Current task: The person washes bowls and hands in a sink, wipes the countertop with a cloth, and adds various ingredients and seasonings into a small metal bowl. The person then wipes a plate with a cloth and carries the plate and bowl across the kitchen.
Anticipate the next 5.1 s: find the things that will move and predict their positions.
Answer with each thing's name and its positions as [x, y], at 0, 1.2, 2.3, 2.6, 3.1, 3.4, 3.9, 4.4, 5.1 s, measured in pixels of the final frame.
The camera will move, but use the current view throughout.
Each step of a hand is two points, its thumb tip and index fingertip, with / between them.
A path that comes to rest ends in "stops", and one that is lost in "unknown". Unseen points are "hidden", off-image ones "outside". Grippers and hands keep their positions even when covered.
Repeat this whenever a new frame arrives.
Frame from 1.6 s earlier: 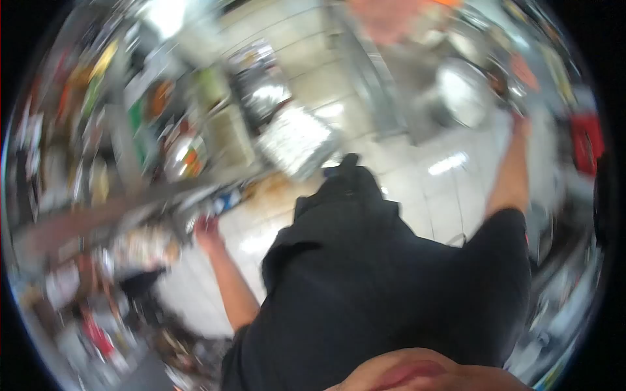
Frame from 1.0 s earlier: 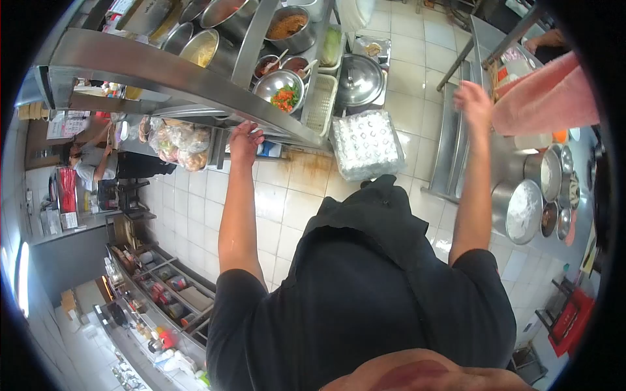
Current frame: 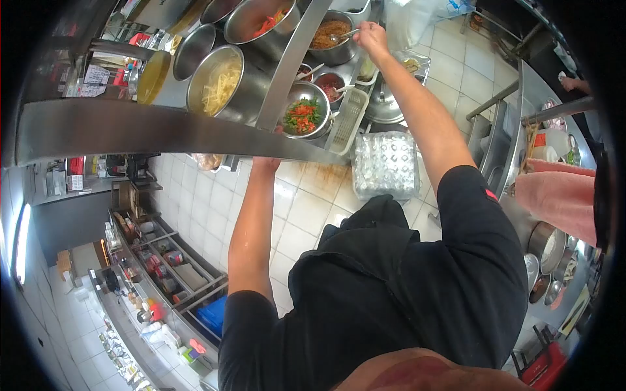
small metal bowl of chopped peppers and seasonings: [303, 110] [301, 90] [295, 111] [294, 114] [298, 106] [303, 103] [301, 108] [290, 115] [264, 158]
long metal spoon: [345, 35] [314, 70] hidden hidden outside [362, 61] [336, 97] outside outside
left hand: [277, 128]/[270, 127] [279, 108]/[276, 105] [264, 130]/[266, 129] [264, 136]/[265, 132] [270, 125]/[269, 120] [277, 124]/[272, 119] [270, 130]/[271, 130] [264, 145]/[262, 143] [253, 182]/[254, 180]
right hand: [362, 22]/[357, 27] [333, 68]/[329, 65] outside outside outside [404, 59]/[394, 60] [359, 89]/[352, 89] outside [439, 3]/outside

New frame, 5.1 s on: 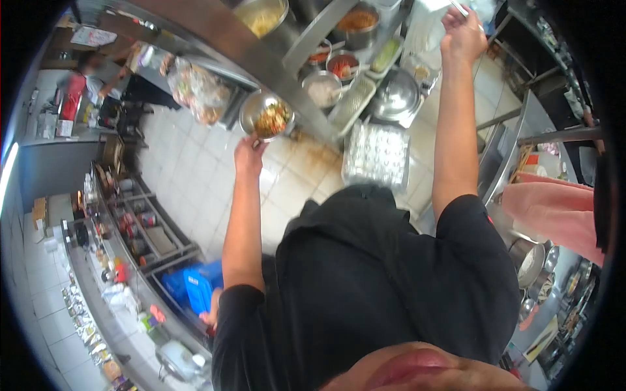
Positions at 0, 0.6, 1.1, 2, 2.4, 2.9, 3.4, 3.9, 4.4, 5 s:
small metal bowl of chopped peppers and seasonings: [267, 115] [265, 127] [267, 133] [271, 114] [271, 113] [240, 158] [207, 207] [189, 221] [170, 205] [166, 174]
long metal spoon: [457, 6] [335, 94] [347, 94] [313, 95] [352, 71] [371, 66] hidden hidden hidden hidden
left hand: [251, 136]/[253, 135] [254, 149]/[253, 149] [256, 154]/[255, 154] [262, 133]/[260, 135] [261, 133]/[260, 134] [236, 178]/[235, 180] [210, 220]/[209, 224] [192, 233]/[192, 235] [170, 217]/[169, 221] [163, 186]/[161, 188]
right hand: [465, 14]/[458, 8] [347, 97]/[345, 95] [369, 91]/[361, 92] [323, 94]/[317, 93] [374, 52]/[366, 52] [391, 62]/[392, 62] [361, 195]/[363, 194] [236, 165]/[239, 155] [240, 109]/[244, 110] [246, 98]/[251, 99]

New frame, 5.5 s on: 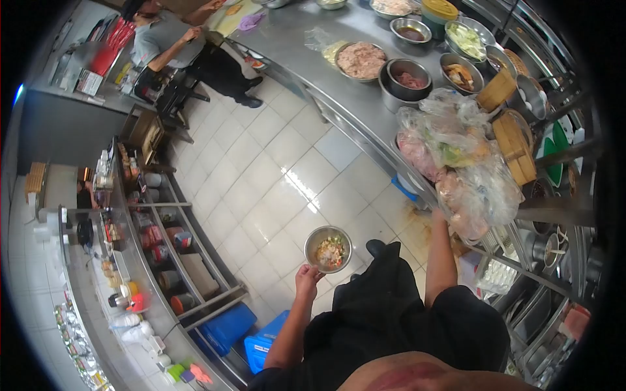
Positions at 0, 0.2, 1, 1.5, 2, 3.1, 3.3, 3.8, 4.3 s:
small metal bowl of chopped peppers and seasonings: [328, 249] [331, 250] [333, 254] [336, 300] [420, 339] [524, 369] [521, 377] outside hidden
large white plate: hidden hidden [407, 215] [419, 297] [463, 336] outside outside outside outside
left hand: [315, 266]/[313, 269] [318, 266]/[316, 269] [320, 269]/[317, 272] [322, 309]/[321, 307] [401, 341]/[403, 338] [527, 365]/[528, 364] [526, 373]/[527, 371] outside unknown
right hand: [445, 193]/[449, 190] [439, 197]/[445, 191] [414, 248]/[415, 238] [416, 328]/[419, 315] [450, 364]/[455, 353] outside outside outside outside

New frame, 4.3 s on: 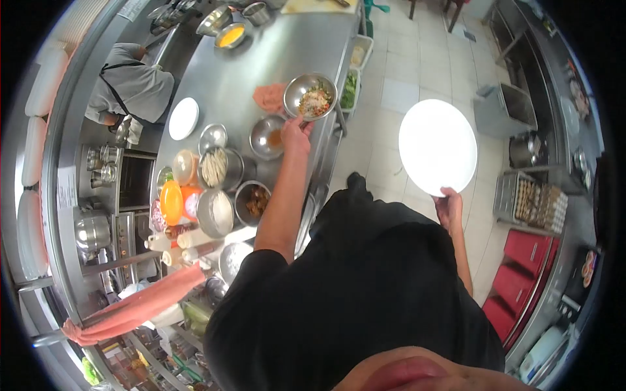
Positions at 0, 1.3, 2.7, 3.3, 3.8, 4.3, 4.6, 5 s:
small metal bowl of chopped peppers and seasonings: [310, 97] hidden [286, 39] stops
large white plate: [437, 148] [288, 20] [280, 45] [267, 37] [257, 59] [260, 69] [252, 70] [250, 83]
blue-gray cloth: hidden hidden hidden [256, 32] [275, 62] [286, 55] [298, 52] hidden
left hand: [300, 116]/[298, 116] [262, 49]/[268, 44] [272, 67]/[270, 66] [253, 63]/[252, 61] [250, 87]/[255, 83] [246, 94]/[251, 96] [238, 94]/[241, 93] [239, 108]/[243, 104]
right hand: [443, 189]/[442, 179] [318, 6]/[313, 12] unknown

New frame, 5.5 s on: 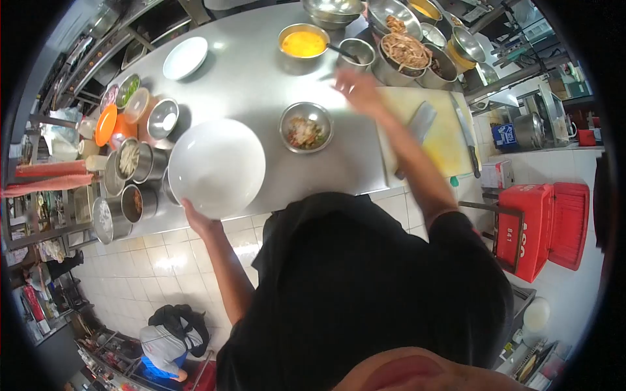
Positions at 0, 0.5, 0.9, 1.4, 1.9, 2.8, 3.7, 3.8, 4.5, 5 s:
small metal bowl of chopped peppers and seasonings: [306, 127] [318, 125] [324, 181] [419, 192] [520, 147] [523, 112] [507, 144] [482, 141] [309, 105] [254, 76]
large white plate: [217, 168] [258, 196] [300, 204] [398, 197] [510, 134] [519, 100] [492, 133] [463, 134] [286, 112] [239, 83]
left hand: [184, 200]/[191, 186] [234, 235]/[236, 220] [278, 242]/[279, 226] [376, 217]/[378, 205] [467, 155]/[462, 151] [452, 165]/[445, 162] [387, 213]/[387, 210] [362, 238]/[361, 236] [339, 299]/[339, 296] [283, 318]/[284, 315]
right hand: [334, 88]/[344, 75] [335, 123]/[335, 123] [340, 168]/[341, 157] [432, 200]/[426, 194] [521, 159]/[518, 152] [518, 120]/[517, 118] [508, 159]/[502, 150] [486, 157]/[478, 146] [327, 120]/[321, 117] [265, 86]/[267, 82]

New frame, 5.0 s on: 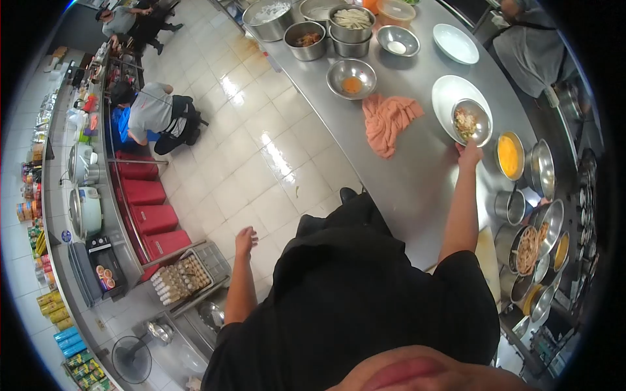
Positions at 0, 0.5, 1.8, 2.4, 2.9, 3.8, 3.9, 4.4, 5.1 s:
crumpled orange cloth: [388, 121] [388, 121] [424, 175] [418, 218] [348, 107] [283, 85] [281, 93] hidden hidden
empty small metal bowl: [398, 41] [398, 41] [398, 41] [348, 91] [266, 113] [207, 112] [204, 111] [184, 143] [191, 298]
left hand: [252, 228]/[253, 227] [260, 218]/[262, 218] [301, 89]/[307, 91] [319, 90]/[317, 91] [245, 122]/[244, 124] [201, 123]/[200, 125] [196, 122]/[197, 124] [180, 155]/[179, 157] [198, 302]/[199, 303]
right hand: [468, 137]/[470, 136] [420, 55]/[420, 63] [416, 162]/[422, 155] [395, 198]/[410, 195] [320, 108]/[322, 89] [264, 71]/[264, 69] [259, 75]/[267, 78] [296, 120]/[302, 120] [230, 174]/[237, 171]

